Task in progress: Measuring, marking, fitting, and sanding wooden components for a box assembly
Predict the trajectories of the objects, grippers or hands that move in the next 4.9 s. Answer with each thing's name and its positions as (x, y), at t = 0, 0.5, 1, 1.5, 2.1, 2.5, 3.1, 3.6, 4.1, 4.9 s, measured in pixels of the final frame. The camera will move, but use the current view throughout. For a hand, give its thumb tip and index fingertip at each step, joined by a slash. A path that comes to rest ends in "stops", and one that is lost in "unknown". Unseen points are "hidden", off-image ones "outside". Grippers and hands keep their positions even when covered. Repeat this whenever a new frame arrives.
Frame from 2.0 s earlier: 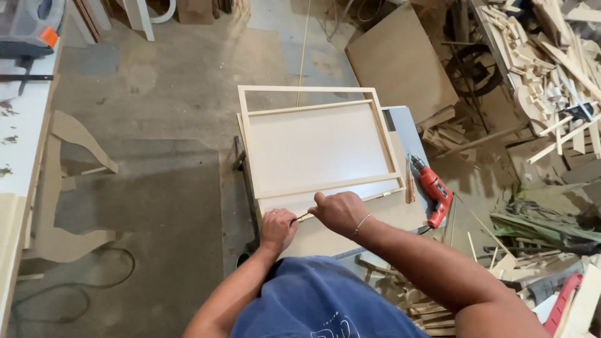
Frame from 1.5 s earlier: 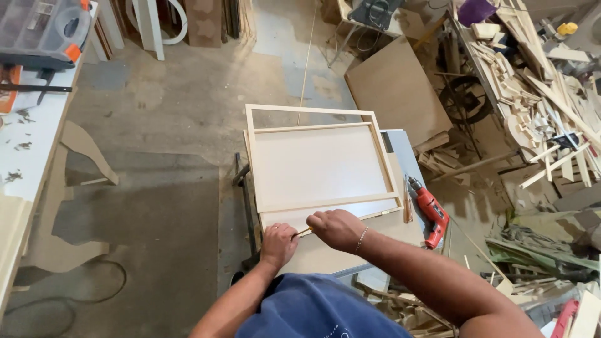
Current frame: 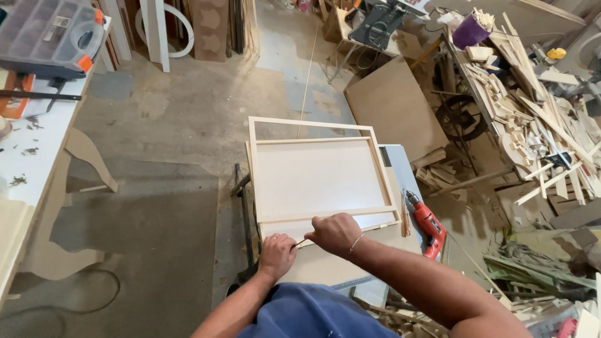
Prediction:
right hand: (309, 234)/(321, 228) (311, 241)/(315, 229) (310, 240)/(314, 232) (315, 241)/(324, 235) (316, 244)/(324, 235) (325, 244)/(329, 246) (314, 246)/(314, 245) (318, 243)/(317, 241) (320, 246)/(317, 239) (323, 245)/(321, 248)

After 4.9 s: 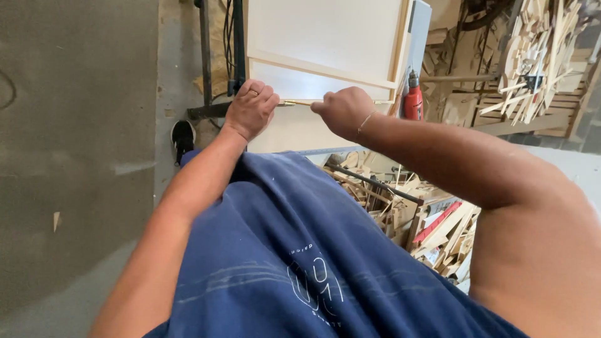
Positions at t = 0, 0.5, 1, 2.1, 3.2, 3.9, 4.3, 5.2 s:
yellow-handled screwdriver: (311, 104) (305, 105) (306, 107) (305, 104) (317, 105) (313, 112) (313, 104) (384, 143)
left hand: (272, 104)/(272, 104) (272, 105)/(271, 105) (273, 104)/(273, 104) (273, 104)/(272, 103) (289, 98)/(285, 104) (288, 101)/(284, 104) (288, 101)/(282, 104) (294, 112)/(283, 107)
right hand: (329, 111)/(322, 113) (322, 115)/(323, 114) (323, 121)/(324, 117) (328, 115)/(312, 107) (329, 107)/(326, 106) (320, 116)/(315, 111) (327, 114)/(328, 115) (377, 153)/(376, 152)

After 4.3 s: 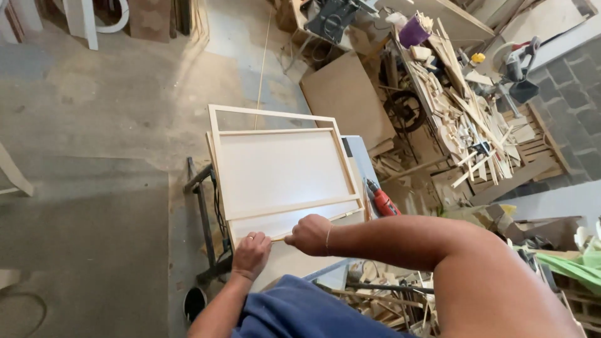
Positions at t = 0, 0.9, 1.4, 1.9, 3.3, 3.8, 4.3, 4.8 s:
yellow-handled screwdriver: (285, 238) (371, 246) (364, 222) hidden (367, 228) stops
rectangular wooden lid frame: (283, 160) (283, 160) (283, 160) (290, 160) (295, 231) (312, 270) (322, 292) (330, 301)
left hand: (269, 242)/(265, 246) (276, 249)/(266, 248) (266, 252)/(258, 248) (273, 259)/(265, 260) (239, 243)/(231, 224) (248, 279)/(264, 288) (230, 332)/(225, 319) (238, 332)/(237, 322)
right hand: (297, 243)/(299, 242) (370, 257)/(371, 256) (372, 227)/(374, 224) (345, 183)/(353, 182) (392, 211)/(388, 214) (380, 239)/(380, 237) (389, 278)/(385, 273) (442, 302)/(422, 301)

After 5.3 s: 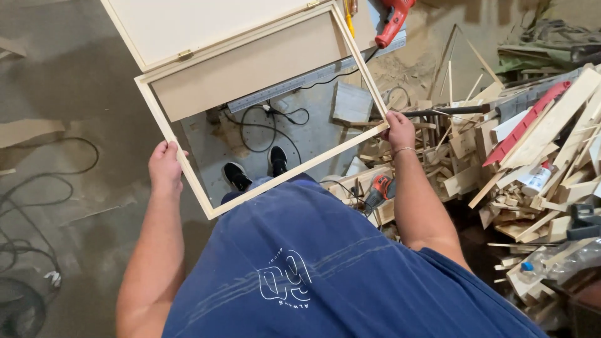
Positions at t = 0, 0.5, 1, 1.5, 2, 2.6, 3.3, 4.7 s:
left hand: (171, 142)/(172, 138) (180, 136)/(180, 134) (178, 136)/(180, 134) (177, 133)/(181, 131) (178, 132)/(181, 130) (179, 132)/(181, 130) (183, 132)/(184, 129) (159, 122)/(151, 115)
right hand: (388, 112)/(388, 112) (368, 104)/(375, 101) (369, 100)/(374, 99) stops

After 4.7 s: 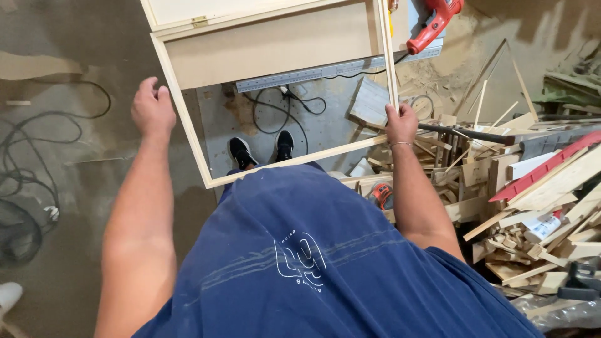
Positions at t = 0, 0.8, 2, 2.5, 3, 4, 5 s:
rectangular wooden lid frame: (284, 86) (281, 84) hidden hidden (266, 81) (258, 87) (76, 80)
long flat wooden strip: hidden hidden hidden (535, 219) (569, 220) outside (437, 137)
left hand: (161, 89)/(155, 81) (180, 98)/(168, 86) unknown
right hand: (387, 105)/(390, 109) (383, 111)/(386, 121) (474, 173)/(471, 171) (493, 225)/(500, 230) (564, 212)/(584, 216) (595, 212)/(578, 216) (408, 117)/(410, 115)

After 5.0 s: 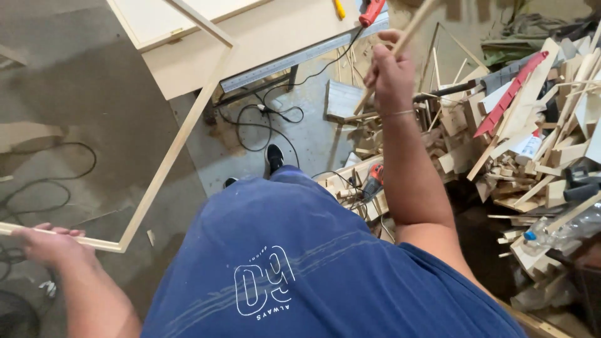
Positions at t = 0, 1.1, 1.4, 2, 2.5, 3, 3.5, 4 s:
rectangular wooden lid frame: (66, 108) (83, 117) (95, 95) (188, 34) (255, 74) (262, 64) (265, 64) (270, 69)
long flat wooden strip: (406, 39) outside outside outside stops
left hand: (19, 237)/(46, 227) (91, 253)/(115, 242) (95, 229)/(122, 223) (122, 169)/(143, 171) (170, 136)/(183, 141) (186, 112)/(173, 111) (183, 34)/(166, 40) (179, 29)/(172, 36)
right hand: (377, 46)/(378, 42) (281, 14)/(280, 5) (262, 15)/(268, 3) outside/(303, 19) (356, 62)/(354, 61) (363, 64)/(362, 64) (367, 63)/(365, 69) (367, 61)/(364, 65)

